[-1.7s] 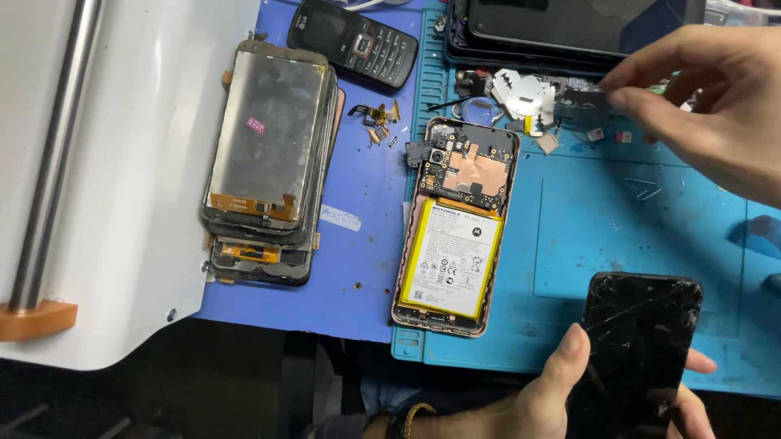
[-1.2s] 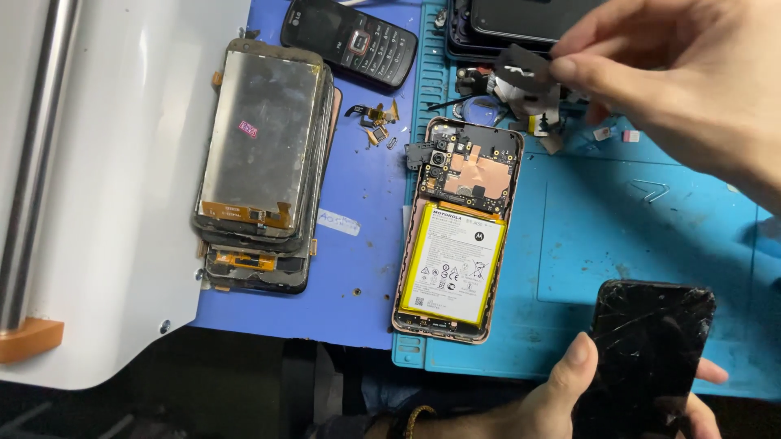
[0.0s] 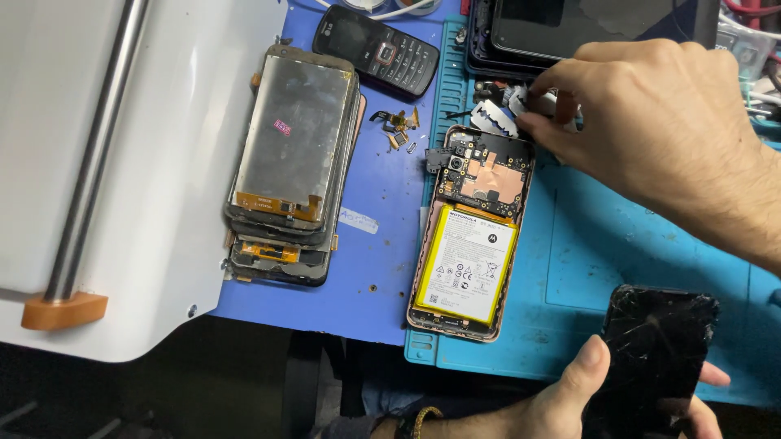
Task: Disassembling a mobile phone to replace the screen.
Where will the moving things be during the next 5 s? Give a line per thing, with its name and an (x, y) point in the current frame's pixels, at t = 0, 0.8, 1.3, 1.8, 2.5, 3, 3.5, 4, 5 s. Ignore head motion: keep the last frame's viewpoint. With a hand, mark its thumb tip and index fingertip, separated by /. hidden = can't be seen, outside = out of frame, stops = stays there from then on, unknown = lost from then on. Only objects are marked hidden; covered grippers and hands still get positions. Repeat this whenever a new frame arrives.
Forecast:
black phone with cracked screen: (650, 370) (649, 388) (639, 399) (608, 356) (656, 347) (644, 343) (633, 342) (640, 340) (616, 335)
double-edge razor blade: (520, 100) hidden hidden (712, 262) (688, 278) (689, 268) (690, 261) (725, 276) (739, 245)
left hand: (589, 342)/(682, 405) (588, 354)/(681, 418) (572, 369)/(674, 429) (533, 306)/(668, 363) (598, 277)/(710, 306) (580, 278)/(699, 311) (561, 276)/(688, 320) (582, 271)/(697, 303) (532, 265)/(680, 322)

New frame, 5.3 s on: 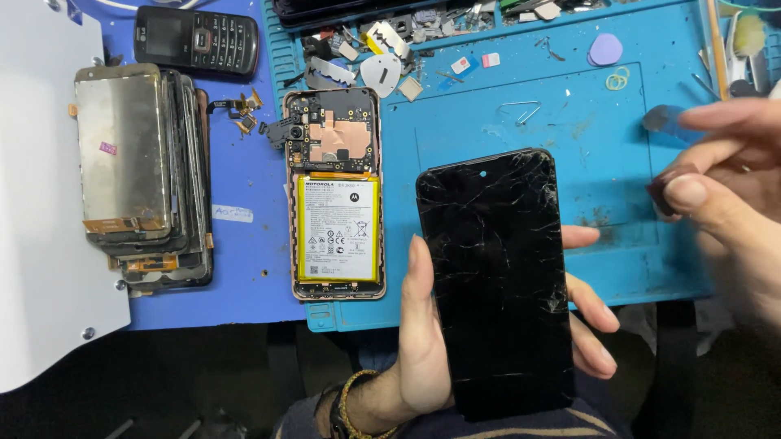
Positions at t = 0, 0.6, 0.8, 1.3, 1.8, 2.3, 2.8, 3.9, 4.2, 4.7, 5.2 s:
black phone with cracked screen: (497, 285) (496, 232) (474, 212) (491, 238) (481, 236) (473, 236) (473, 237) (474, 176) (469, 170) (462, 216) (485, 225)
double-edge razor blade: (668, 193) (628, 149) (624, 160) (616, 169) (612, 166) (612, 167) (613, 169) hidden hidden (578, 150) (589, 163)
left hand: (406, 227)/(581, 236) (379, 181)/(561, 99) (388, 195)/(518, 88) (425, 270)/(531, 126) (403, 255)/(526, 120) (379, 245)/(519, 120) (384, 246)/(522, 124) (410, 166)/(511, 141) (398, 167)/(501, 133) (374, 211)/(519, 129) (380, 192)/(540, 125)
right hand: (678, 183)/(703, 141) (641, 157)/(643, 140) (640, 165)/(642, 147) (629, 175)/(628, 157) (625, 172)/(623, 155) (624, 172)/(625, 154) (625, 173)/(627, 156) (663, 47)/(636, 71) (652, 58)/(641, 68) (593, 149)/(591, 140) (602, 166)/(597, 154)

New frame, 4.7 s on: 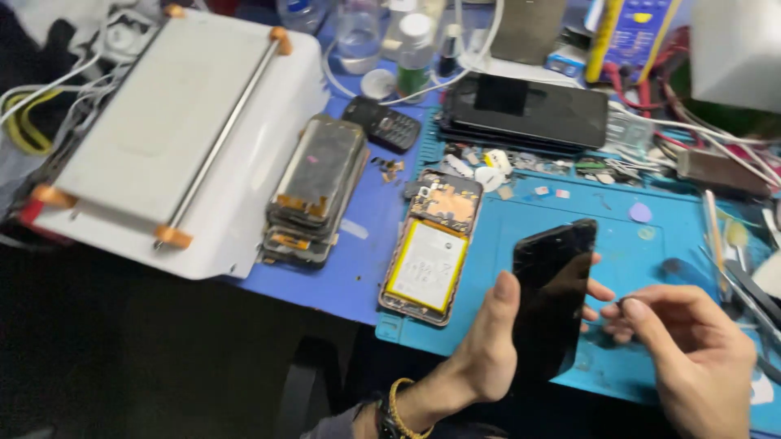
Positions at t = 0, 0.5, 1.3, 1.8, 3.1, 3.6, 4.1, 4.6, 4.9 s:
black phone with cracked screen: (552, 302) (564, 316) (559, 322) (543, 317) (549, 297) (553, 295) (554, 295) (560, 297) (558, 302)
double-edge razor blade: (624, 305) (633, 316) (631, 318) hidden (619, 286) stops
left hand: (506, 273)/(595, 264) (509, 265)/(608, 267) (501, 261)/(606, 271) (477, 257)/(568, 262) (491, 240)/(563, 248) (509, 243)/(572, 250) (516, 248)/(573, 254) (528, 266)/(573, 263) (529, 267)/(571, 265)
right hand: (636, 306)/(635, 300) (644, 320)/(640, 311) (641, 323)/(636, 313) (639, 319)/(644, 305) (625, 278)/(631, 290) (623, 280)/(631, 285) (624, 283)/(632, 287) (621, 288)/(631, 292) (619, 288)/(629, 294)

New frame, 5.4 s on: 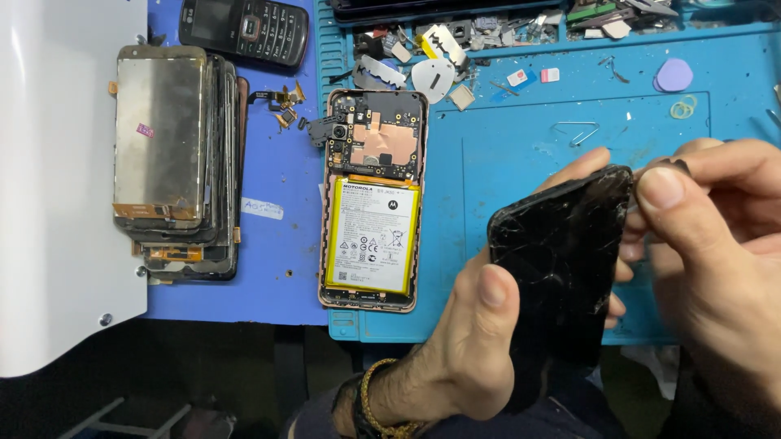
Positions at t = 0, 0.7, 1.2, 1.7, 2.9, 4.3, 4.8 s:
black phone with cracked screen: (559, 290) (553, 292) (556, 287) (532, 291) (544, 284) (553, 278) (551, 281)
double-edge razor blade: (659, 176) (651, 176) (619, 214) (675, 182) (654, 188) (637, 189) (644, 183)
left hand: (493, 262)/(579, 174) (468, 227)/(579, 168) (483, 261)/(574, 175) (418, 202)/(550, 152) (444, 231)/(572, 158) (479, 289)/(564, 174) (481, 264)/(569, 177)
right hand: (659, 182)/(670, 191) (652, 186)/(653, 191) (631, 234)/(641, 207) (678, 183)/(676, 181) (662, 184)/(663, 176) (644, 186)/(637, 181) (646, 183)/(642, 174)

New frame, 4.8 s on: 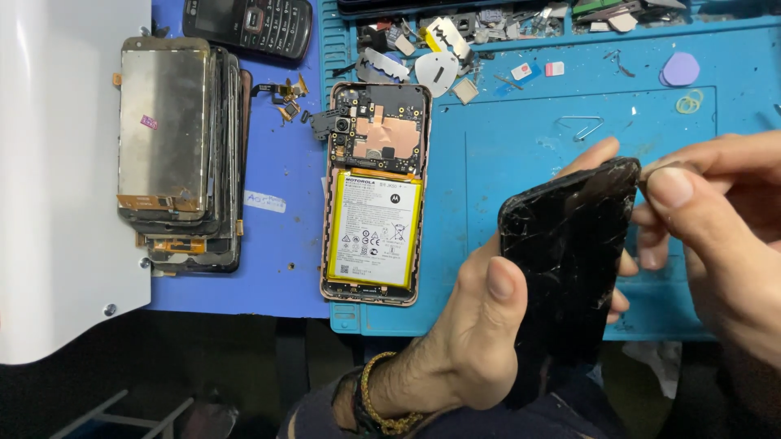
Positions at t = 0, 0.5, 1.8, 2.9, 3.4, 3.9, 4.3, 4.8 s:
black phone with cracked screen: (566, 280) (557, 290) (548, 291) (582, 284) (584, 289) (551, 297) stops
double-edge razor blade: (663, 178) (663, 180) (679, 184) (683, 212) (704, 197) (666, 191) (668, 192) (702, 196)
left hand: (495, 262)/(585, 171) (478, 232)/(588, 163) (435, 213)/(572, 158) (523, 304)/(601, 185) (518, 272)/(603, 174) (443, 207)/(577, 166) (460, 228)/(583, 171) (453, 223)/(580, 166)
right hand: (665, 178)/(660, 169) (666, 179)/(666, 181) (691, 177)/(688, 166) (690, 180)/(672, 206) (727, 158)/(700, 195) (673, 171)/(667, 167) (674, 174)/(663, 170) (700, 188)/(687, 181)

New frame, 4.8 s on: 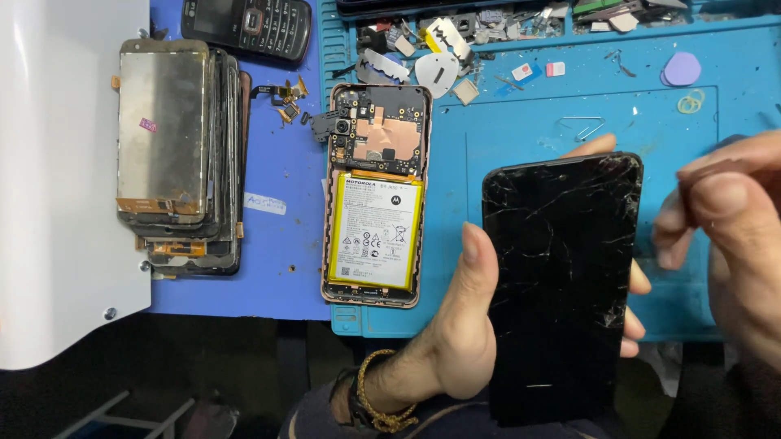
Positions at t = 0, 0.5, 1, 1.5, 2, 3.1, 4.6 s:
double-edge razor blade: (705, 193) (673, 209) (661, 207) (653, 191) (657, 204) (654, 206) (676, 186)
left hand: (457, 218)/(584, 162) (461, 214)/(589, 164) (478, 236)/(591, 172) (476, 221)/(590, 171) (463, 200)/(586, 159) (457, 192)/(586, 163) (456, 203)/(579, 162)
right hand: (703, 184)/(690, 178) (704, 233)/(718, 203) (693, 270)/(690, 214) (686, 242)/(667, 197) (691, 256)/(683, 206) (697, 240)/(685, 194) (681, 193)/(664, 184)

